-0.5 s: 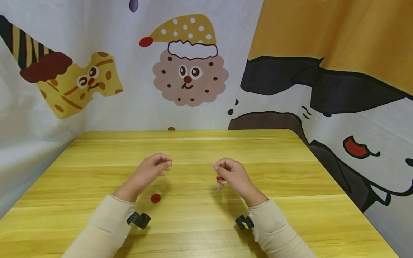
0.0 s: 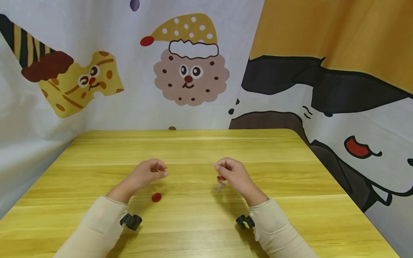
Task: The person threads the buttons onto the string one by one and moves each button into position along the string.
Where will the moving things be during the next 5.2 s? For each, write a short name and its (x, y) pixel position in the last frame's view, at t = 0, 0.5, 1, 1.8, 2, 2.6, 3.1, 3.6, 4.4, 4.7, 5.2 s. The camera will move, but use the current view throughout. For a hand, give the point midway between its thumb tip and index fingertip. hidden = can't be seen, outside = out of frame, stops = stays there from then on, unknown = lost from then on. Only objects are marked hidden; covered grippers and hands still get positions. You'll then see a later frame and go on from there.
bright red button: (156, 197) (156, 197) (156, 197) (156, 197) (156, 197) (157, 197) (159, 195) (167, 183) (181, 169) (183, 166) (190, 162)
left hand: (168, 172) (165, 186) (161, 192) (159, 198) (159, 200) (158, 201) (160, 200) (170, 188) (183, 172) (186, 169) (193, 163)

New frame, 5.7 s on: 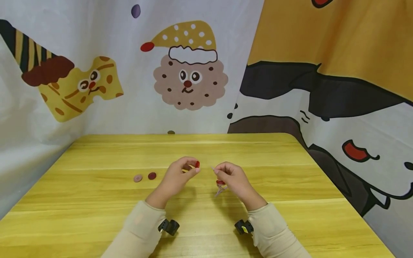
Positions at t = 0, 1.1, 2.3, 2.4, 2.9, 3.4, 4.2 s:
bright red button: (197, 165) (206, 167) (208, 171) stops
left hand: (200, 166) (209, 169) (211, 171) stops

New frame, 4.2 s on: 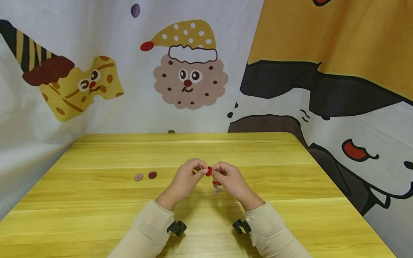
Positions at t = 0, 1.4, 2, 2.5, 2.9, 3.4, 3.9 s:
pale string with threaded buttons: (216, 186) (211, 186) (207, 187) (208, 187) (208, 186) stops
bright red button: (209, 171) (209, 174) (207, 180) (208, 181) (208, 181) (209, 181) (210, 184)

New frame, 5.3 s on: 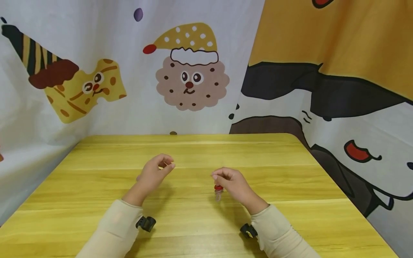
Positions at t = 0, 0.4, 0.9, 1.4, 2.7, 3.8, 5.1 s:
left hand: (174, 164) (164, 163) (153, 161) (146, 161) (143, 175) (143, 181) (145, 173)

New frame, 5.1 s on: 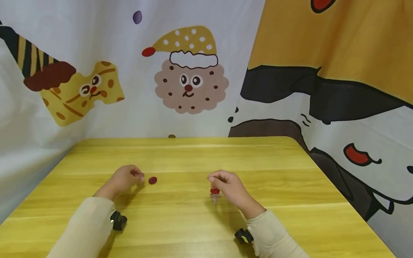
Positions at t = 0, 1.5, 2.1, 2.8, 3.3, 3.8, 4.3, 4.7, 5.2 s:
pale pink button: (141, 177) (190, 176) (201, 175) (204, 174) (206, 175) (207, 176) (206, 178) stops
left hand: (143, 178) (193, 177) (204, 176) (207, 175) (209, 177) (209, 178) (208, 178) (209, 179) (210, 182)

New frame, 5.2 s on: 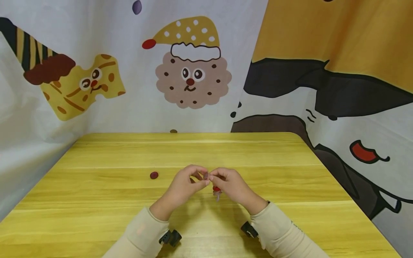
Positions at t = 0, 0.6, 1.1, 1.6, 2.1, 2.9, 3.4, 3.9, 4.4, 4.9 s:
pale string with threaded buttons: (217, 191) (216, 192) (216, 192) (216, 192) (216, 192) (211, 192) (202, 191) (203, 192) stops
bright red button: (216, 188) (216, 189) (215, 189) (215, 189) (215, 189) (211, 190) (203, 187) (204, 188) stops

